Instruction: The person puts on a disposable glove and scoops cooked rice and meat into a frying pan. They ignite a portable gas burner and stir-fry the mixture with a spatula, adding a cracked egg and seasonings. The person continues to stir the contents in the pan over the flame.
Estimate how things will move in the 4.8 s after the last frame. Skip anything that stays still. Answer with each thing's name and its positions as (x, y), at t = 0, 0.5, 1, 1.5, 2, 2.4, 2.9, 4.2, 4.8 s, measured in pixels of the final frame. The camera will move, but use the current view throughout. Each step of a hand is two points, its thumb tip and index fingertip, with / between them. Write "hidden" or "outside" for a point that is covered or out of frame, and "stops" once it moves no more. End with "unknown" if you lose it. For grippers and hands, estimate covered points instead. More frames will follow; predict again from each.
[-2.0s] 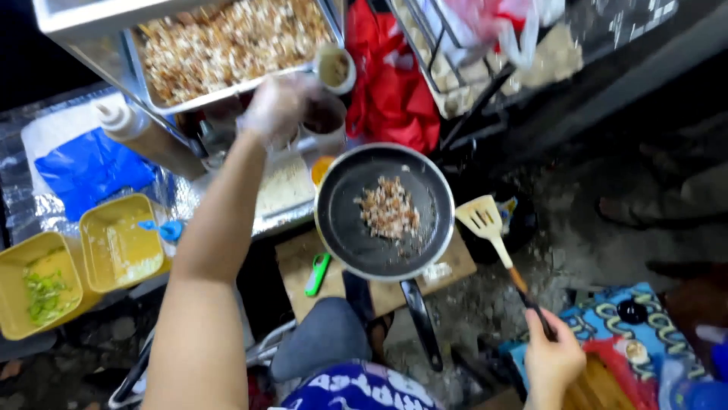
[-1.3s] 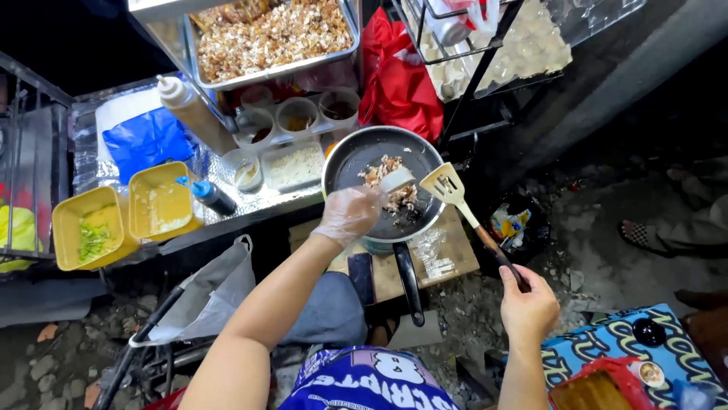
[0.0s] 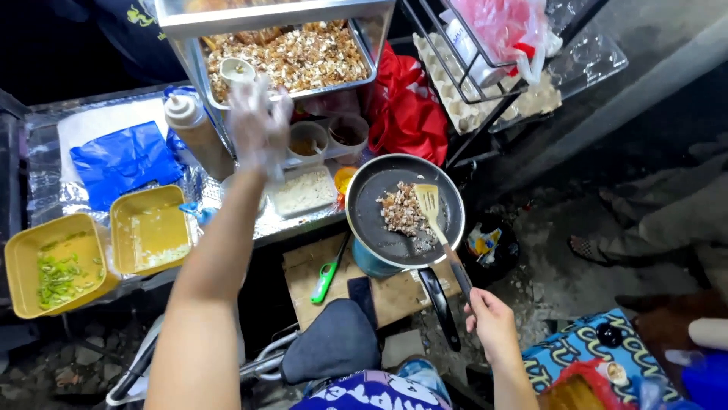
cream slotted spatula with dark handle: (444, 241) (412, 233) (397, 273) (399, 274) (403, 273) (409, 273) (417, 260) (402, 229) (402, 229)
green long-nosed lighter: (325, 280) (325, 280) (325, 280) (325, 280) (325, 280) (325, 280) hidden (325, 263) (302, 291)
left hand: (286, 99)/(271, 87) (428, 290)/(409, 260) (424, 343)/(393, 306) (416, 354)/(397, 312) (418, 347)/(400, 308) (426, 341)/(415, 306) (424, 312)/(429, 286) (318, 279)/(322, 269) (308, 308)/(299, 295)
right hand: (475, 291)/(466, 293) (420, 309)/(408, 297) (550, 304)/(496, 262) (490, 308)/(473, 302) (500, 289)/(490, 292) (495, 273)/(486, 270) (449, 301)/(438, 300) (435, 331)/(425, 344) (436, 288)/(426, 295)

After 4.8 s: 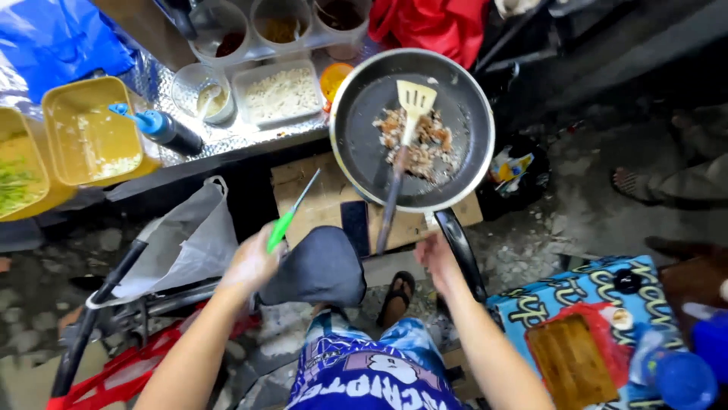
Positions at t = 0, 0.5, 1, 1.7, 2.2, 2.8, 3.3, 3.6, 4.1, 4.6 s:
green long-nosed lighter: (282, 227) (411, 301) (435, 279) (443, 274) (443, 274) (410, 278) (386, 343) (321, 301) (304, 190) (302, 195)
left hand: (288, 245)/(280, 229) (414, 311)/(415, 299) (442, 285)/(443, 279) (447, 278)/(454, 278) (447, 277)/(458, 290) (411, 282)/(424, 274) (401, 356)/(389, 344) (331, 318)/(323, 305) (299, 217)/(300, 188) (293, 220)/(286, 204)
right hand: (439, 231)/(427, 237) (406, 177)/(403, 182) (396, 174)/(383, 185) (413, 183)/(402, 198) (422, 188)/(409, 202) (427, 201)/(413, 201) (396, 181)/(390, 193) (386, 186)/(383, 193) (363, 243)/(377, 236) (339, 234)/(369, 219)

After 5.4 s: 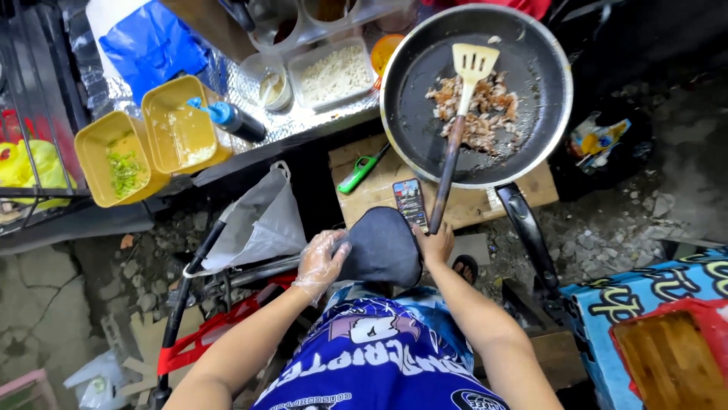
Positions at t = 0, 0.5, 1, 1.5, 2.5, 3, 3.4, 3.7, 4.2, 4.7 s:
cream slotted spatula with dark handle: (457, 129) (457, 136) (488, 161) (513, 106) (515, 136) (529, 79) outside outside outside outside
black frying pan with silver rim: (477, 96) (477, 96) (474, 105) (464, 87) (472, 107) stops
left hand: (349, 246)/(346, 236) (444, 210)/(444, 223) (497, 220)/(493, 196) (608, 81)/(571, 70) (543, 172)/(536, 147) outside outside outside outside outside
right hand: (415, 225)/(437, 221) (540, 246)/(510, 245) (533, 233)/(515, 259) (519, 237)/(517, 259) (516, 176)/(537, 151) (553, 129)/(565, 100) (678, 17)/(714, 4) outside outside outside

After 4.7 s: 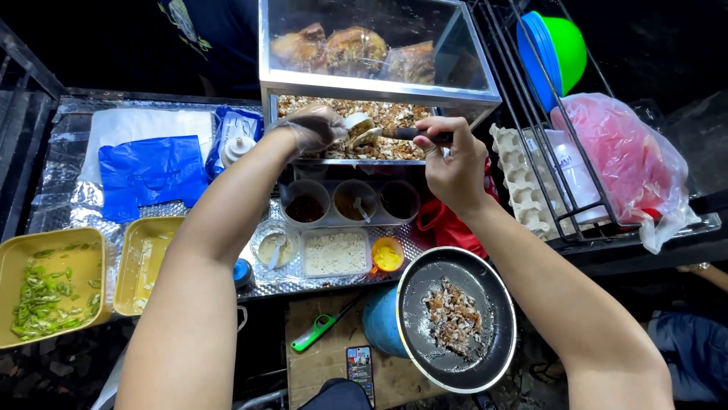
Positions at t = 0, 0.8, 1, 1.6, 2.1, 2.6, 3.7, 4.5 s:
cream slotted spatula with dark handle: (400, 133) (385, 132) (387, 132) (444, 129) (413, 128) (409, 123) (421, 128) (532, 187)
white plastic measuring scoop: (356, 123) (359, 123) (360, 124) (342, 111) (367, 121) (363, 119) (379, 121) (392, 121)
left hand: (344, 136)/(343, 141) (346, 136)/(347, 141) (349, 140)/(348, 141) (340, 122)/(342, 120) (359, 137)/(355, 140) (355, 130)/(355, 136) (373, 135)/(371, 140) (368, 152)/(379, 143)
right hand: (412, 136)/(428, 138) (383, 140)/(392, 136) (377, 137)/(388, 135) (476, 132)/(492, 134) (422, 125)/(436, 126) (400, 131)/(413, 129) (413, 133)/(424, 129) (585, 215)/(611, 220)

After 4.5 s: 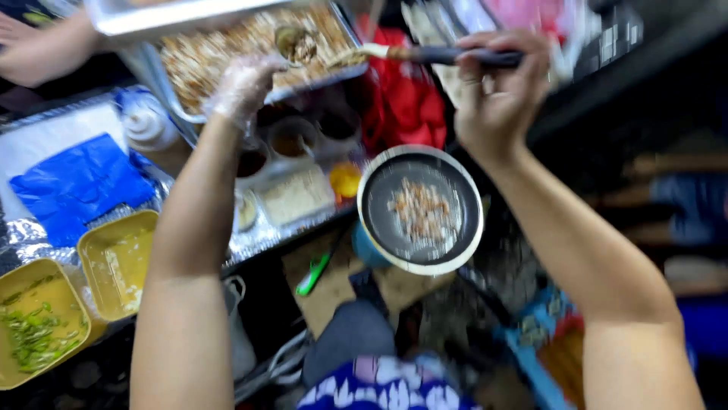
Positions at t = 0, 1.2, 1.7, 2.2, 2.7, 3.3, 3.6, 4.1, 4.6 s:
cream slotted spatula with dark handle: (409, 54) (569, 267) (515, 267) (519, 268) (461, 289) (491, 272) (480, 243) (529, 317) (490, 281)
white plastic measuring scoop: (291, 46) (401, 206) (329, 112) (223, 64) stops
left hand: (278, 89)/(286, 75) (402, 230)/(392, 236) (330, 130)/(319, 136) (360, 160)/(352, 133) (474, 298)/(472, 293) (499, 263)/(497, 262) (490, 232)/(491, 229) (539, 311)/(540, 306) (489, 265)/(492, 263)
right hand: (468, 63)/(493, 58) (628, 296)/(638, 301) (561, 284)/(580, 283) (548, 313)/(573, 316) (531, 311)/(541, 289) (472, 293)/(458, 311) (473, 297)/(461, 316) (476, 296)/(464, 317) (479, 301)/(466, 319)

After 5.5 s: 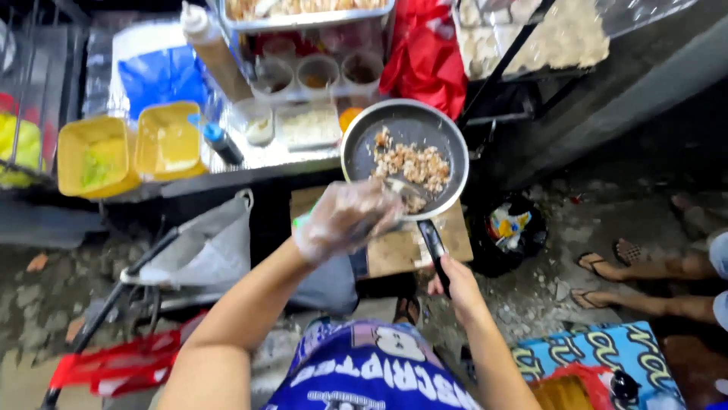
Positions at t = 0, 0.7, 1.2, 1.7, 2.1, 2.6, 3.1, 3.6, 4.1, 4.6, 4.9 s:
cream slotted spatula with dark handle: (384, 196) (284, 109) (291, 110) (299, 107) (309, 108) (306, 117) (307, 120) (302, 129) (289, 130) (304, 184) (319, 178)
left hand: (409, 208)/(399, 212) (266, 100)/(266, 109) (291, 108)/(298, 112) (299, 105)/(300, 110) (302, 106)/(302, 111) (295, 112)/(300, 121) (296, 122)/(300, 123) (290, 132)/(295, 134) (266, 139)/(272, 139) (287, 201)/(290, 196) (297, 204)/(303, 195)
right hand: (444, 256)/(428, 267) (454, 263)/(443, 271) (495, 288)/(464, 282) (337, 164)/(354, 164) (352, 145)/(354, 147) (348, 144)/(348, 147) (345, 144)/(347, 147) (344, 144)/(346, 146) (335, 153)/(353, 151) (354, 281)/(354, 280) (441, 260)/(460, 248)

